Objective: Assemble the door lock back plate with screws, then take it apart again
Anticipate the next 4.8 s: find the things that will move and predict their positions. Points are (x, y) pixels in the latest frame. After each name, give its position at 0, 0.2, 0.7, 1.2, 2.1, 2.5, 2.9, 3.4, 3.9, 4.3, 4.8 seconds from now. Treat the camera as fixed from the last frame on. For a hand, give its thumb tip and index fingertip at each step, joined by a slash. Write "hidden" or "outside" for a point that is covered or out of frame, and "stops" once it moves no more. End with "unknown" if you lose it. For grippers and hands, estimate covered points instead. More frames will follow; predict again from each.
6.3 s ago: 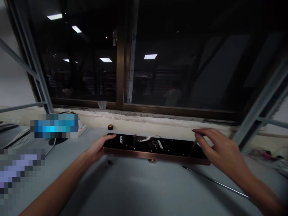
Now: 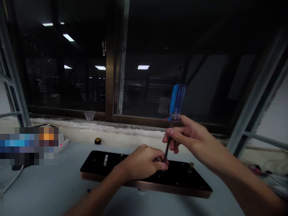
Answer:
blue-handled screwdriver: (172, 127) (169, 129) (168, 130) (169, 131) (206, 117) (240, 114) outside outside (280, 112) (222, 127) (188, 137)
small black screw: hidden hidden hidden hidden hidden hidden hidden hidden hidden (142, 175) (139, 185)
left hand: (168, 168)/(169, 171) (165, 168)/(166, 171) (172, 171)/(168, 169) (170, 170)/(167, 167) (127, 182)/(132, 185) (84, 202)/(89, 207) (82, 202)/(93, 203) (80, 203)/(93, 203) (140, 180)/(136, 179) (141, 176)/(135, 172) (139, 184)/(134, 180)
right hand: (165, 128)/(165, 125) (161, 130)/(163, 127) (157, 137)/(164, 136) (157, 143)/(166, 147) (191, 129)/(187, 126) unknown

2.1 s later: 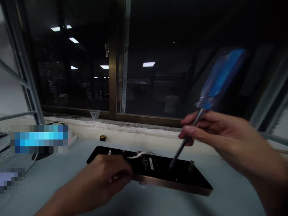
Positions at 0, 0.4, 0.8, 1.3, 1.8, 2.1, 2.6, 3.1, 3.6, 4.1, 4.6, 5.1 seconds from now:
blue-handled screwdriver: (199, 116) (228, 113) outside (282, 102) (257, 111) (207, 124) (179, 134) (173, 130) (160, 133) (154, 130) stops
small black screw: hidden hidden hidden hidden hidden (140, 168) (138, 177) (142, 172) (139, 170) hidden hidden hidden
left hand: (126, 173)/(130, 176) (91, 189)/(94, 193) (89, 189)/(99, 191) (87, 190)/(98, 192) (137, 172)/(134, 171) (139, 169)/(134, 165) (137, 176)/(133, 173) (127, 165)/(130, 157) (92, 156)/(95, 153) unknown

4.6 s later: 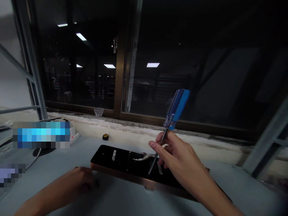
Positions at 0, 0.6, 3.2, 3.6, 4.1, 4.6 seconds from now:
blue-handled screwdriver: (166, 131) (166, 132) hidden (178, 130) (171, 131) (174, 132)

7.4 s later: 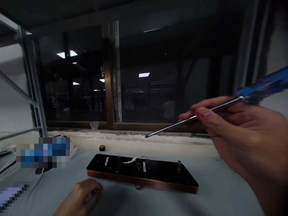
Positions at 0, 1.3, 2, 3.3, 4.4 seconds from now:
blue-handled screwdriver: hidden (197, 112) (193, 119) (153, 133) (153, 133)
left hand: (102, 189)/(103, 194) (135, 121)/(136, 121) (137, 124)/(136, 124) (154, 158)/(152, 160) (151, 161)/(152, 156)

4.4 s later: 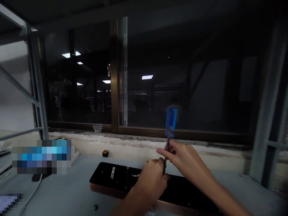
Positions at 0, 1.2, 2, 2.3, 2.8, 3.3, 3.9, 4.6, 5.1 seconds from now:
blue-handled screwdriver: (168, 142) hidden (202, 129) (200, 130) (201, 131) (199, 132) (175, 152) (179, 159) (178, 148)
left hand: (165, 175)/(165, 168) (80, 209)/(89, 207) (89, 209)/(99, 213) (88, 208)/(96, 211) (91, 209)/(97, 215) outside (137, 205)/(141, 207) (134, 203)/(135, 201) (118, 175)/(119, 179)

